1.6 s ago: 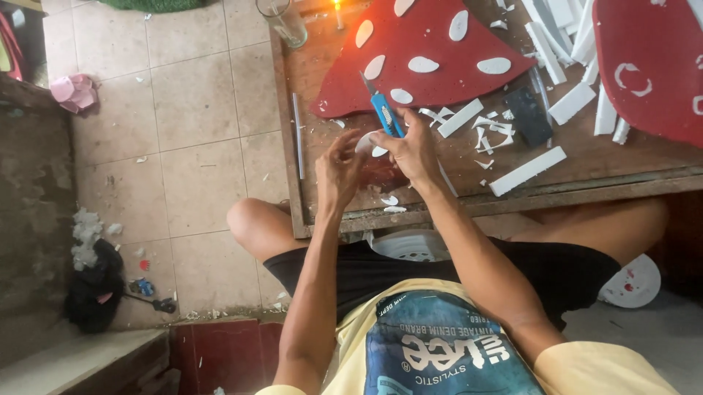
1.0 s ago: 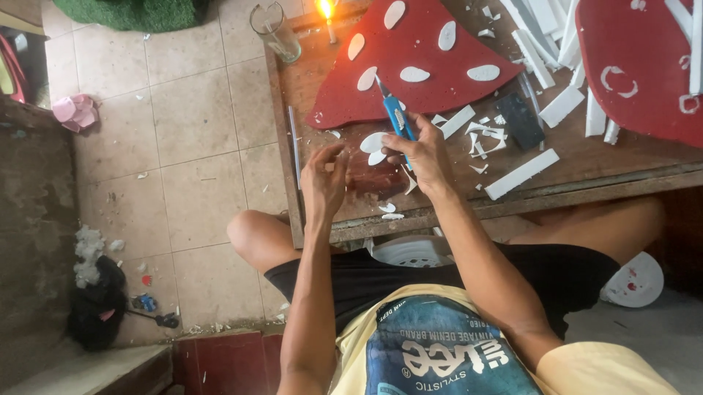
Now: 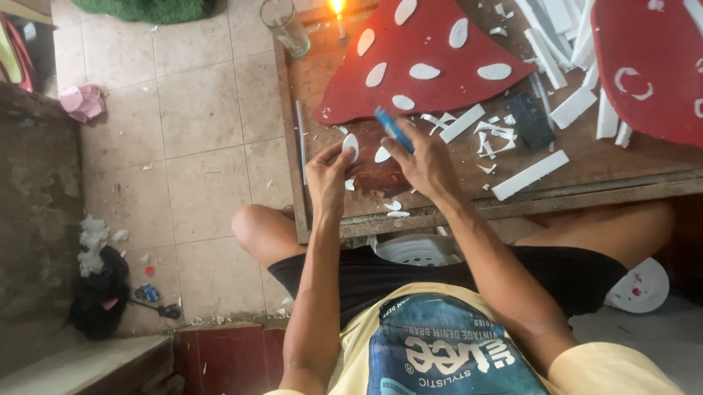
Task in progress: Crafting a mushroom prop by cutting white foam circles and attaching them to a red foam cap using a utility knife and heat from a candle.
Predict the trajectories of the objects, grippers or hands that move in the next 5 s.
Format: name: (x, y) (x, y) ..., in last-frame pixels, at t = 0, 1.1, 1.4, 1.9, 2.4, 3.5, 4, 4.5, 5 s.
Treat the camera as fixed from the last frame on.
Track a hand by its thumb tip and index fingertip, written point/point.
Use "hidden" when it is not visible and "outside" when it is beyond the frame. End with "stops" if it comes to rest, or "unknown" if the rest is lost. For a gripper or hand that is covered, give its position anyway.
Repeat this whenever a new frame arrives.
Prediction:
blue utility knife: (392, 128) (370, 151) (367, 150) (371, 148) (400, 132) (361, 126) (371, 135) (350, 158) (347, 158)
white foam oval: (350, 147) (345, 153) (345, 154) (347, 152) (347, 144) (346, 136) (332, 138) (323, 131) (321, 130)
left hand: (349, 149)/(346, 143) (343, 157)/(340, 145) (344, 157)/(340, 145) (343, 157)/(341, 146) (340, 152)/(342, 143) (343, 144)/(335, 135) (320, 141)/(316, 127) (323, 136)/(317, 125) (323, 133)/(315, 128)
right hand: (379, 141)/(390, 127) (379, 156)/(375, 143) (376, 155)/(371, 143) (381, 151)/(374, 140) (392, 150)/(393, 147) (354, 144)/(362, 125) (363, 148)/(367, 136) (358, 178)/(353, 147) (355, 177)/(348, 147)

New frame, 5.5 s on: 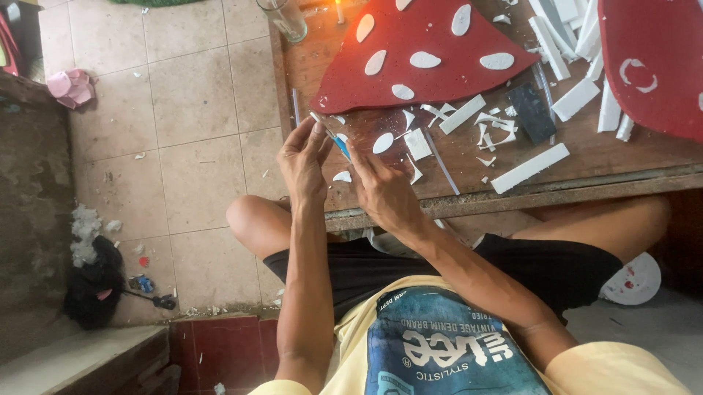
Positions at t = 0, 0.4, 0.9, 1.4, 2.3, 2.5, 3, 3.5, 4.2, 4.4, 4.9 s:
blue utility knife: (344, 148) (348, 143) (369, 106) (361, 135) (352, 131) (352, 130) (349, 135) (351, 134) (355, 139) stops
white foam oval: (319, 120) (313, 118) (346, 132) (326, 124) stops
left hand: (321, 124)/(314, 118) (311, 122)/(304, 108) (346, 144)/(335, 120) (321, 128)/(320, 120) (324, 127)/(323, 123) (324, 127)/(322, 123) (326, 127)/(321, 126) (327, 127)/(324, 124) stops
right hand: (352, 168)/(345, 139) (356, 162)/(352, 133) (358, 127)/(372, 110) (368, 151)/(371, 131) (358, 144)/(358, 126) (357, 146)/(358, 126) (353, 150)/(354, 130) (358, 149)/(359, 130) (363, 155)/(362, 136) (362, 151)/(361, 132) (358, 156)/(358, 137)

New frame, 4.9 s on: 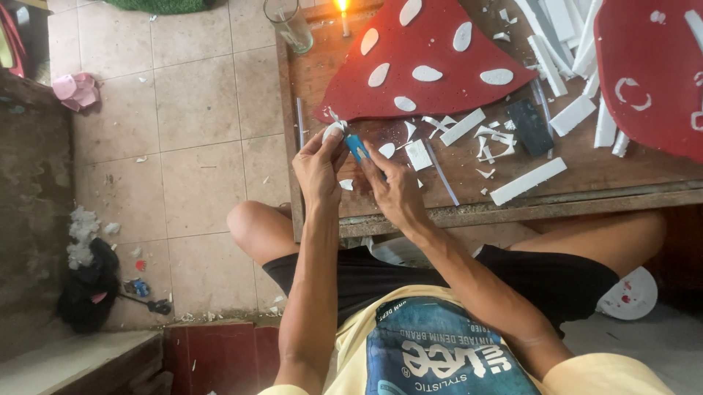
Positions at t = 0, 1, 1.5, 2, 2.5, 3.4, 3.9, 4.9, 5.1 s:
blue utility knife: (357, 147) (355, 151) (358, 156) (365, 156) (390, 125) (435, 117) (441, 117) (375, 136) (413, 135)
white foam oval: (333, 131) (337, 125) (342, 127) (341, 126) (361, 147) (437, 142) stops
white foam oval: (386, 150) (386, 150) (386, 150) (386, 150) (386, 150) (386, 150) (386, 150) (333, 133) (338, 134)
left hand: (336, 130)/(331, 127) (331, 127)/(330, 125) (335, 128)/(335, 127) (325, 124)/(336, 126) (356, 142)/(362, 144) (345, 146)/(325, 131) (365, 147)/(349, 158) (331, 142)/(325, 138) (338, 145)/(329, 134)
right hand: (362, 162)/(362, 143) (362, 164)/(356, 146) (360, 168)/(354, 151) (376, 168)/(370, 153) (372, 146)/(389, 127) (421, 136)/(437, 117) (425, 136)/(440, 119) (367, 153)/(378, 135) (407, 149)/(419, 133)

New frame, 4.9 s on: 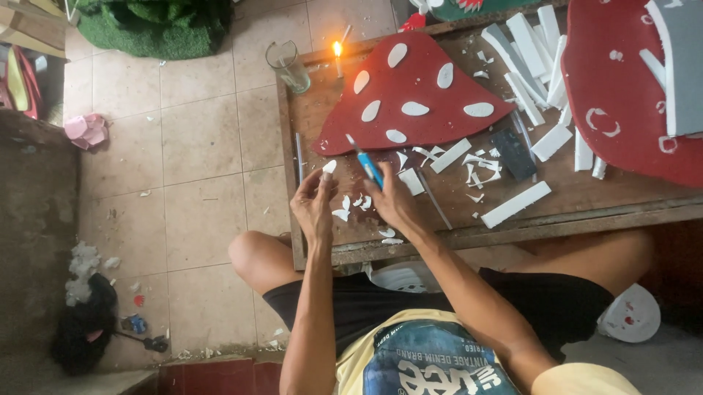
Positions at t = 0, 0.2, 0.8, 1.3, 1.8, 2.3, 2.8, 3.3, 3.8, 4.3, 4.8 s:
blue utility knife: (370, 168) (404, 166) (384, 182) stops
white foam oval: (330, 167) (334, 167) (336, 168) (349, 174) (356, 171) (323, 155) (327, 143) (322, 142) (318, 136) (318, 143) (316, 142)
left hand: (328, 174)/(323, 170) (336, 177)/(327, 166) (327, 176)/(326, 170) (347, 180)/(342, 175) (347, 178)/(344, 174) (316, 156)/(314, 158) (315, 140)/(312, 150) (315, 152)/(316, 146) stops
right hand: (363, 183)/(372, 167) (400, 179)/(410, 164) (390, 196)/(387, 176) (358, 180)/(362, 164) (364, 173)/(368, 165) (367, 172)/(367, 168) (337, 129)/(330, 125) (333, 141)/(330, 136) (333, 132)/(327, 123) (333, 146)/(325, 143) (338, 152)/(324, 141)

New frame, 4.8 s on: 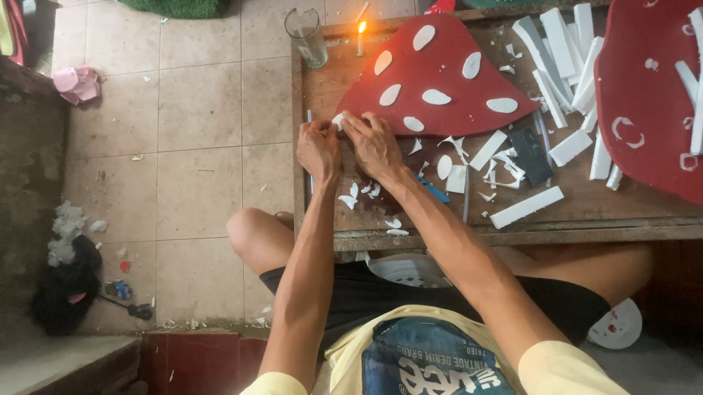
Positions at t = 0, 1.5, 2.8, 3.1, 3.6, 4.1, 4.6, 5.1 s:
blue utility knife: (428, 188) (428, 188) (428, 188) (405, 170) (459, 157) (449, 167) (402, 171) (406, 166)
left hand: (335, 128)/(330, 126) (345, 138)/(348, 131) (338, 137)/(344, 130) (337, 136)/(344, 131) (343, 138)/(348, 130) (345, 134)/(351, 120) (336, 146)/(335, 144) (339, 154)/(339, 133)
right hand: (356, 134)/(343, 121) (359, 135)/(346, 123) (438, 179)/(440, 171) (397, 186)/(403, 168) (442, 167)/(444, 160) (442, 176)/(436, 176) (407, 189)/(404, 169) (415, 185)/(413, 165)

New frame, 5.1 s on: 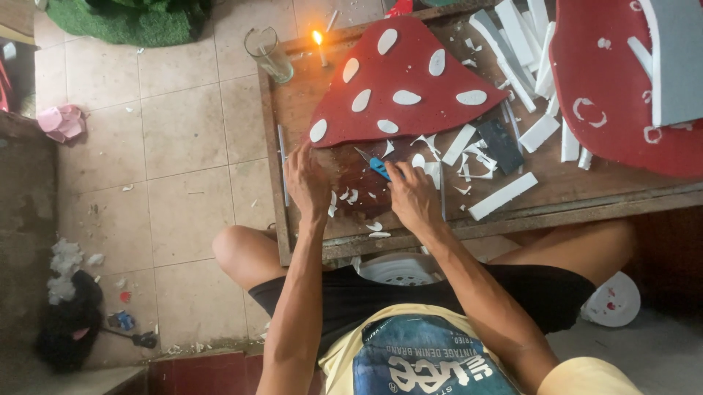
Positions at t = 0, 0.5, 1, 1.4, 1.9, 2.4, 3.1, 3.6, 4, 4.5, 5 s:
translucent glue stick: (283, 165) (283, 149) (341, 119) (328, 32) (320, 29) stops
left hand: (313, 162)/(311, 142) (284, 167)/(288, 169) (346, 132)/(341, 121) (312, 133)/(302, 124) stops
right hand: (392, 184)/(388, 164) (386, 179)/(384, 163) (331, 112)/(330, 113) (347, 42)/(351, 37) (344, 32)/(347, 38) (345, 35)/(345, 32) (347, 30)/(347, 36) (346, 26)/(352, 33) (341, 25)/(348, 32) (344, 33)/(346, 31) (345, 31)/(346, 30)

